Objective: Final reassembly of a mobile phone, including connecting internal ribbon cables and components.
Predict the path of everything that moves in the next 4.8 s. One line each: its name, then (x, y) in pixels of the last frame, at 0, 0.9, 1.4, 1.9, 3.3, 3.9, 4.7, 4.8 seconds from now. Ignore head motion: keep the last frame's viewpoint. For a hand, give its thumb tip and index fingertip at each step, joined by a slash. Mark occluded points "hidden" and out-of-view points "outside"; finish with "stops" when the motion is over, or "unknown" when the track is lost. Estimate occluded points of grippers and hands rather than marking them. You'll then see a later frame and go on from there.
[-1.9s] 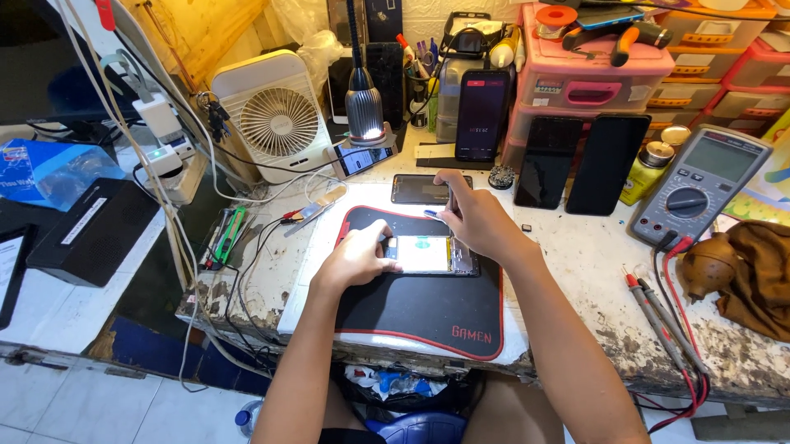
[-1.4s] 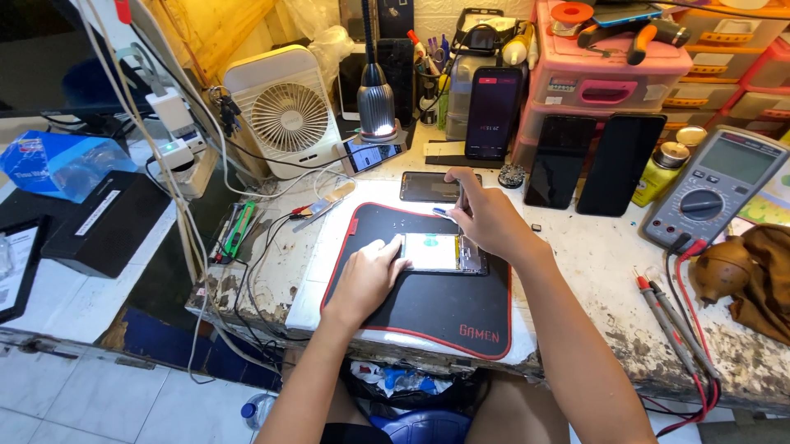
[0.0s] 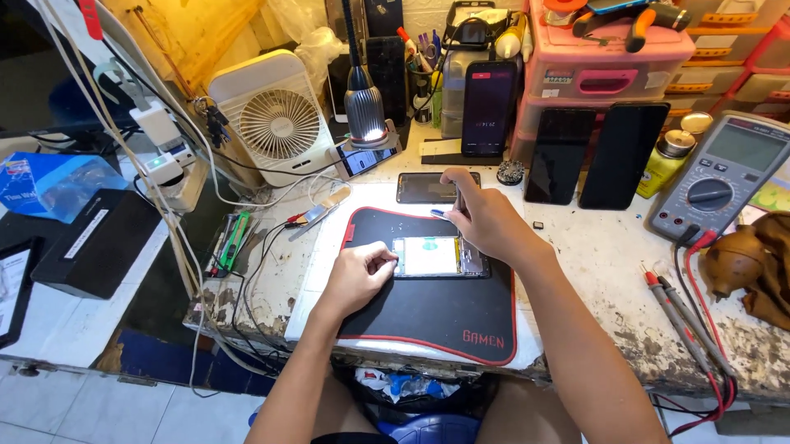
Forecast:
slim silver precision screwdriver: (459, 197) (451, 187) (421, 198) (426, 199) (430, 198) (429, 203) (424, 214) (412, 229)
left hand: (390, 265)/(395, 261) (388, 189)/(388, 191) (394, 204)/(393, 205) (402, 218)/(407, 212) (403, 221)/(405, 222) (401, 238)/(395, 234) (402, 254)/(397, 240) (400, 250)/(395, 240)
right hand: (452, 218)/(444, 184) (440, 204)/(447, 176) (417, 211)/(417, 189) (420, 209)/(428, 187) (423, 207)/(432, 181) (420, 214)/(424, 183) (414, 229)/(411, 195) (409, 242)/(399, 208)

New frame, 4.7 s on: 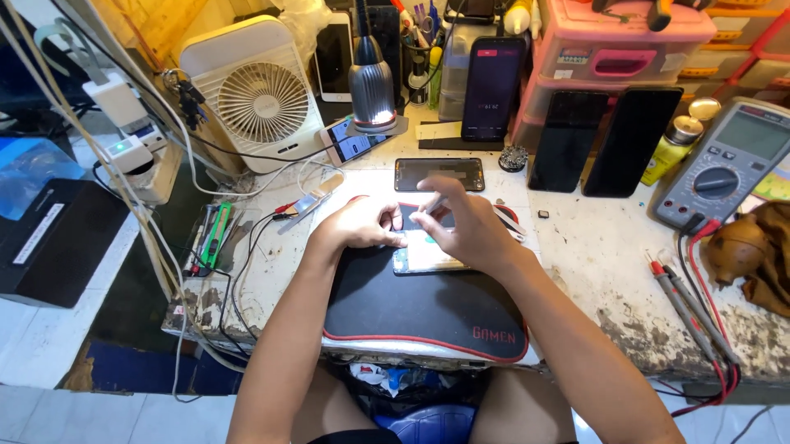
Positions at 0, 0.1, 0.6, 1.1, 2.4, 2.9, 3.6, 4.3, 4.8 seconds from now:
slim silver precision screwdriver: (433, 206) (421, 222) (413, 231) (412, 229) (409, 225) (408, 224) (413, 218) (420, 197) (416, 198)
left hand: (404, 248)/(397, 232) (403, 243)/(396, 233) (395, 219)/(391, 222) (396, 217)/(392, 222) (396, 227)/(387, 231) (395, 225)/(384, 231) (394, 224)/(383, 231) (390, 218)/(393, 216) (393, 216)/(400, 211)
right hand: (421, 222)/(420, 186) (416, 237)/(407, 200) (409, 249)/(395, 212) (405, 246)/(396, 211) (404, 246)/(392, 210) (403, 246)/(391, 211) (408, 241)/(400, 205) (416, 210)/(416, 187) (415, 210)/(412, 187)

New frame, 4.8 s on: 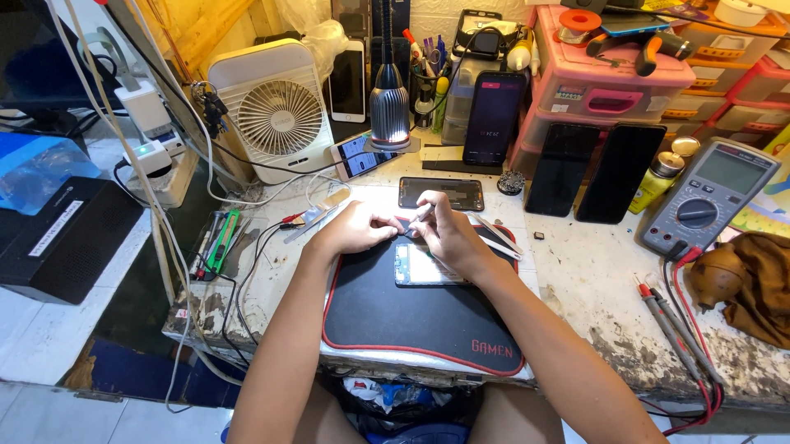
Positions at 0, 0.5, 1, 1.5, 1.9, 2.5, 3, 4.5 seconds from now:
slim silver precision screwdriver: (421, 215) (426, 211) (427, 214) (434, 210) (442, 203) (446, 202) (453, 199) (451, 196)
left hand: (396, 232)/(403, 227) (402, 236)/(399, 235) (402, 243)/(402, 234) (404, 230)/(404, 230) (403, 221)/(405, 223) (403, 213)/(405, 218) stops
right hand: (419, 226)/(418, 204) (423, 222)/(427, 198) (422, 231)/(426, 203) (425, 218)/(434, 195) (431, 209)/(450, 185) (434, 206)/(459, 182) (438, 202)/(470, 182) (436, 201)/(469, 179)

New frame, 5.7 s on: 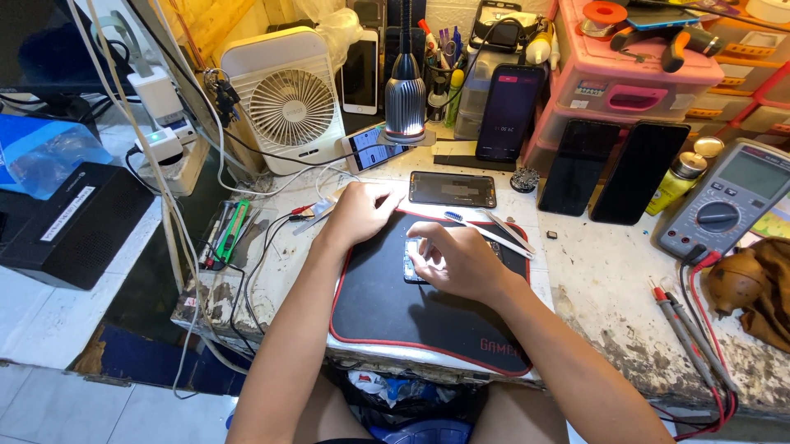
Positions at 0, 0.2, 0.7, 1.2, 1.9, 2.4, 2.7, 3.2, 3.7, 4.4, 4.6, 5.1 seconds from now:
slim silver precision screwdriver: (425, 248) (425, 247) (420, 246) (416, 250) (415, 254) (413, 254) (415, 250) (413, 251) (430, 230) (457, 208) (446, 206) (441, 206)
left hand: (395, 198)/(391, 213) (395, 197)/(390, 213) (393, 198)/(389, 215) (402, 213)/(400, 223) (401, 242)/(415, 245) (405, 244)/(413, 253) (402, 246)/(412, 253) (403, 246)/(414, 253) (407, 236)/(423, 234) (400, 218)/(407, 218) (402, 221)/(410, 219) (408, 227)/(416, 223)
right hand: (417, 262)/(409, 233) (416, 261)/(408, 231) (413, 268)/(401, 229) (410, 268)/(395, 237) (409, 273)/(387, 245) (412, 274)/(389, 246) (415, 269)/(392, 235) (415, 271)/(391, 236) (420, 255)/(427, 213) (446, 216)/(459, 195) (437, 215)/(448, 194) (433, 218)/(440, 196)

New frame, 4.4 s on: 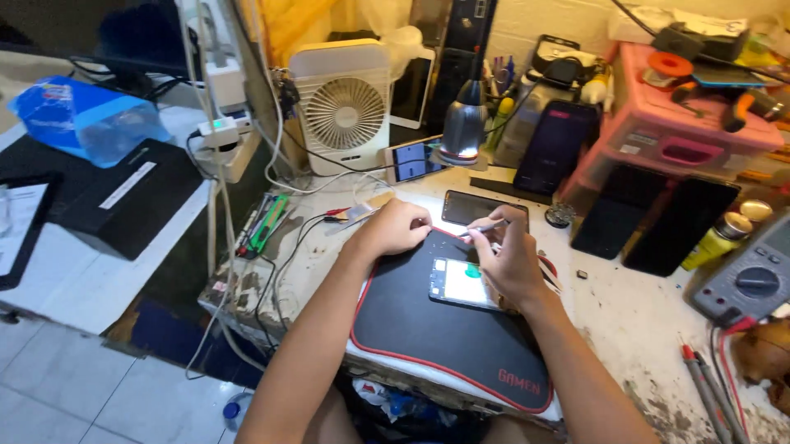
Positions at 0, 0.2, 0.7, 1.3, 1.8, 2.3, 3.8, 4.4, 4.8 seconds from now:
slim silver precision screwdriver: (486, 228) (475, 224) (470, 223) (475, 223) (492, 218) (491, 217) (454, 227) (435, 224) (444, 219)
left hand: (426, 229)/(432, 230) (429, 233)/(436, 231) (434, 240)/(442, 237) (441, 237)/(446, 231) (444, 230)/(449, 228) (444, 230)/(451, 227) (428, 215)/(431, 220) (428, 216)/(428, 222) (420, 216)/(429, 206)
right hand: (474, 234)/(490, 215) (465, 232)/(479, 213) (460, 234)/(471, 214) (460, 233)/(478, 214) (476, 222)/(502, 203) (480, 222)/(505, 200) (447, 241)/(448, 210) (419, 228)/(422, 202) (430, 233)/(437, 200)

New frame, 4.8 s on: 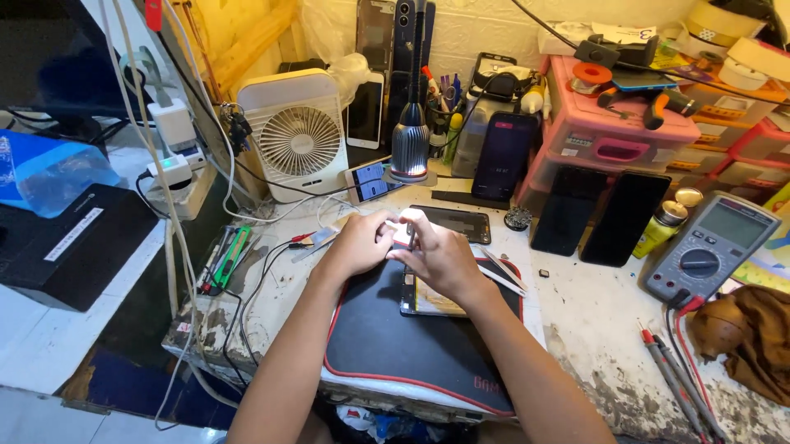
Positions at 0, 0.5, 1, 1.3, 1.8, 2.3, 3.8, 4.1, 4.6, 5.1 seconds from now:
slim silver precision screwdriver: (411, 238) (412, 243) (417, 243) (412, 243) (413, 244) (414, 243) (431, 233) stops
left hand: (390, 237)/(398, 226) (400, 249)/(415, 241) (396, 252)/(414, 241) (393, 251)/(413, 242) (396, 251)/(414, 241) (395, 252)/(412, 244) (406, 253)/(405, 251) (407, 260)/(412, 253) (406, 254)/(412, 251) (403, 245)/(407, 250)
right hand: (399, 253)/(402, 221) (403, 256)/(396, 228) (408, 251)/(410, 227) (407, 253)/(404, 225) (406, 254)/(406, 224) (410, 255)/(404, 225) (419, 243)/(430, 209) (421, 242)/(436, 207) (421, 238)/(438, 204) (425, 246)/(429, 212)

